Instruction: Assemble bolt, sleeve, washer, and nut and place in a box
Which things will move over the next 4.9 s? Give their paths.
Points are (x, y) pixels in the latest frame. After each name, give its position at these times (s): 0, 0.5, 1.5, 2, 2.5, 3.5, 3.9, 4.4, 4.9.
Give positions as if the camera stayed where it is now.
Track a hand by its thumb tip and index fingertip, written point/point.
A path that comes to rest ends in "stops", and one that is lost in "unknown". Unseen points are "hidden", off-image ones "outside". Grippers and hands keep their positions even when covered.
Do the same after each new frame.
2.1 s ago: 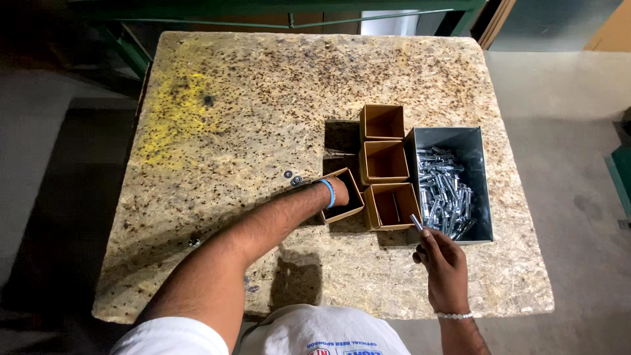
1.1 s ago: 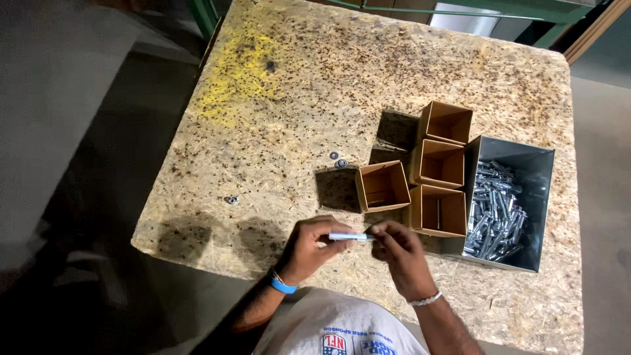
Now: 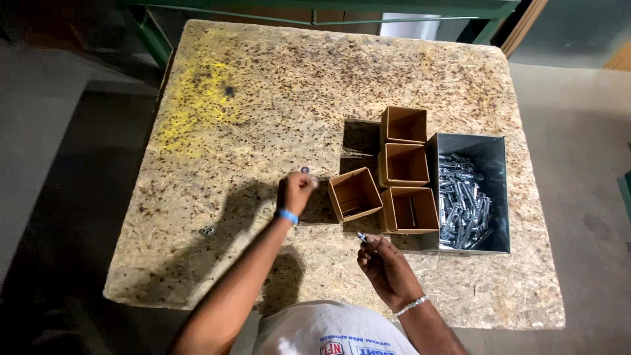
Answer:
steel bolt: (366, 243) (336, 244) (332, 254) (350, 263) (359, 260) (363, 255) (366, 256) (365, 263) (362, 258)
metal sleeve: (368, 246) (337, 245) (334, 255) (354, 263) (364, 261) stops
steel washer: (314, 180) (322, 239) (324, 249) (335, 263) (345, 261) (347, 255) (348, 256) (348, 266) (345, 260)
hex nut: (207, 232) (207, 232) (220, 232) (329, 265) (341, 262) (348, 258) (347, 258) (348, 269) (343, 262)
left hand: (317, 183)/(315, 182) (315, 245)/(319, 239) (225, 236)/(224, 229) (333, 272)/(331, 257) (346, 266)/(342, 255) (345, 257)/(350, 248) (348, 260)/(348, 252) (348, 273)/(336, 266) (340, 273)/(344, 259)
right hand: (369, 241)/(371, 244) (330, 236)/(331, 238) (335, 249)/(337, 256) (347, 263)/(345, 265) (353, 261)/(350, 262) (360, 255)/(356, 253) (362, 257)/(359, 254) (362, 263)/(359, 261) (359, 259)/(356, 255)

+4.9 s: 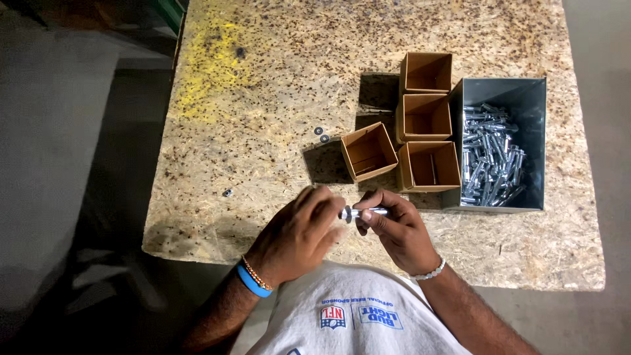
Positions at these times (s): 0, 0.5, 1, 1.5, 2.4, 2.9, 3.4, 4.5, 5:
steel bolt: (366, 212) (366, 206) (371, 206) (400, 226) hidden hidden hidden hidden hidden
metal sleeve: (372, 212) (369, 206) (375, 207) (402, 231) hidden hidden hidden hidden hidden
steel washer: (348, 214) (348, 206) (353, 205) (390, 213) hidden hidden hidden hidden hidden
hex nut: (343, 214) (344, 206) (350, 205) (387, 210) hidden hidden hidden hidden hidden
steel bolt: hidden hidden hidden hidden hidden (447, 158) (448, 171) (420, 174) (373, 187)
metal sleeve: hidden hidden hidden hidden hidden hidden hidden (362, 150) (324, 178)
left hand: (340, 225)/(344, 212) (326, 209)/(348, 209) (351, 206)/(347, 208) (371, 214)/(373, 205) (350, 219)/(347, 216) (348, 186)/(347, 181) (369, 165)/(369, 169) (351, 152)/(346, 141) (326, 186)/(318, 174)
right hand: (363, 213)/(360, 209) (360, 206)/(357, 203) (361, 207)/(365, 198) (398, 220)/(392, 234) (420, 158)/(416, 164) (451, 157)/(464, 149) (446, 179)/(444, 182) (426, 181)/(421, 175) (368, 190)/(373, 187)

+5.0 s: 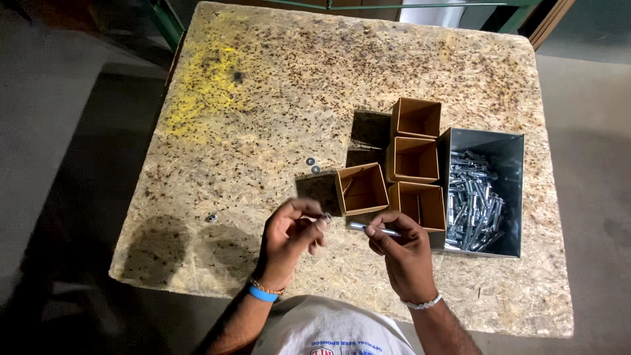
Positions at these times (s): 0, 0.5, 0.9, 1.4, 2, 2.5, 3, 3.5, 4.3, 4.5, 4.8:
steel bolt: (373, 229) (359, 226) (339, 234) (363, 245) (355, 232) (334, 235) (347, 242) (351, 253) stops
metal sleeve: (324, 217) (318, 223) (341, 235) (366, 246) (358, 235) (338, 238) (350, 245) (354, 255) stops
steel washer: (310, 161) (310, 161) (310, 161) (321, 182) (345, 223) (328, 227) (341, 234) (345, 249) (345, 252) (342, 248) (340, 246)
hex nut: (211, 218) (211, 218) (211, 218) (211, 218) (211, 218) (209, 216) (206, 214) (331, 264) (350, 267) stops
left hand: (327, 225)/(319, 212) (335, 231)/(333, 211) (353, 241)/(359, 208) (303, 160)/(310, 160) (338, 223)/(345, 216) (222, 218)/(217, 204) (210, 217)/(207, 215) (335, 265)/(339, 249) (343, 262)/(357, 261) (353, 264)/(349, 245) (354, 270)/(349, 247)
right hand: (368, 231)/(373, 229) (358, 224)/(357, 227) (345, 234)/(339, 229) (366, 243)/(368, 247) (354, 225)/(352, 227) (334, 228)/(335, 240) (347, 236)/(347, 248) (352, 248)/(353, 250) stops

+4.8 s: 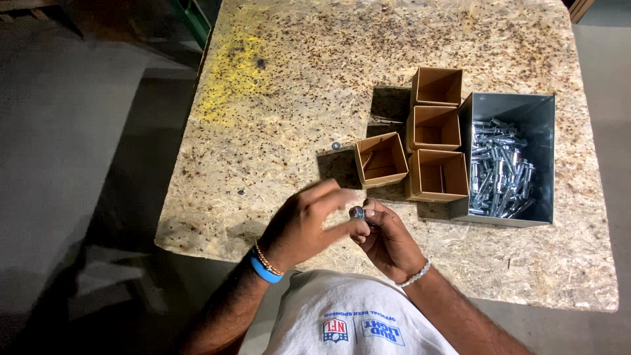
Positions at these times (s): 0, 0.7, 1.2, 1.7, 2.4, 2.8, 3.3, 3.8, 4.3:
steel bolt: (364, 217) (369, 213) (425, 206) hidden hidden hidden hidden hidden hidden
metal sleeve: (370, 221) (372, 214) (425, 210) hidden hidden hidden hidden hidden hidden
steel washer: (357, 213) (355, 207) (426, 193) hidden hidden hidden hidden hidden hidden
hex nut: (355, 212) (353, 205) (425, 190) hidden hidden hidden hidden hidden hidden
steel bolt: (442, 178) (442, 178) (442, 178) (442, 178) (439, 166) (437, 160) (464, 185) (471, 188) (390, 179)
metal sleeve: (368, 160) (368, 160) (368, 160) (368, 160) (368, 160) (368, 160) (379, 158) (390, 155) (349, 178)
left hand: (364, 219)/(360, 201) (354, 205)/(346, 211) (376, 208)/(376, 208) (360, 207)/(361, 208) (353, 203)/(345, 214) (362, 191)/(358, 191) (379, 168)/(377, 170) (385, 164)/(387, 165) (357, 183)/(356, 176)
right hand: (366, 213)/(364, 216) (359, 218)/(361, 214) (433, 210)/(428, 206) (472, 181)/(472, 166) (433, 179)/(430, 180) (432, 169)/(438, 174) (465, 197)/(461, 195) (474, 191)/(467, 191) (400, 180)/(393, 179)

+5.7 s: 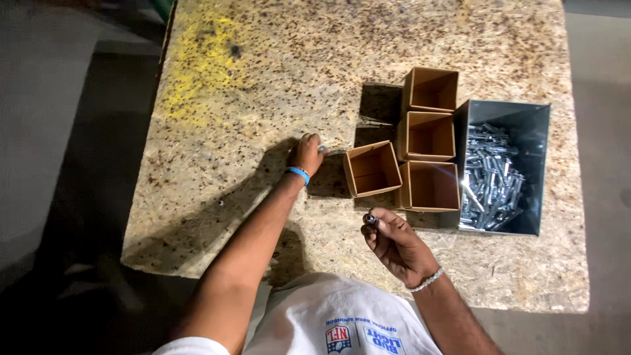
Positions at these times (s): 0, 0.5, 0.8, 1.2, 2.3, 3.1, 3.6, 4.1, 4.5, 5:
steel bolt: (374, 222) (378, 220) (356, 221) (345, 219) (372, 228) (380, 228) (375, 225) (380, 220) (379, 216) (377, 216)
metal sleeve: (376, 224) (381, 224) (357, 225) (348, 225) (378, 233) (386, 233) (382, 229) (387, 226) (385, 220) (381, 221)
steel washer: (322, 150) (332, 156) (346, 217) (338, 214) (363, 228) (368, 228) (362, 223) (366, 219) (366, 213) (361, 212)
hex nut: (221, 202) (221, 202) (221, 202) (221, 202) (360, 244) (372, 244) (364, 236) (364, 227) (364, 218) (359, 215)
left hand: (327, 151)/(318, 144) (330, 161)/(332, 156) (339, 220)/(348, 211) (282, 216)/(273, 207) (358, 239)/(363, 224) (359, 242)/(377, 235) (361, 236)/(362, 225) (363, 224)/(356, 225) (358, 216)/(366, 222) (359, 203)/(359, 216)
right hand: (378, 223)/(371, 215) (381, 223)/(371, 213) (354, 218)/(348, 216) (343, 219)/(338, 218) (374, 231)/(372, 226) (375, 230)/(373, 227) (374, 226)/(371, 223) (371, 223)/(373, 218) (372, 216)/(374, 210) (367, 218)/(369, 212)

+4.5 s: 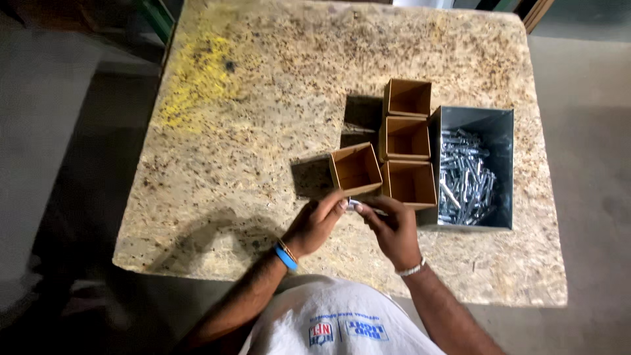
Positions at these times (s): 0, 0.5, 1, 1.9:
left hand: (342, 204)/(350, 212) (343, 193)/(344, 207) (351, 196)/(347, 208) (297, 206)/(298, 209)
right hand: (355, 205)/(357, 201) (351, 207)/(353, 203) (358, 219)/(357, 214) (451, 182)/(454, 176)

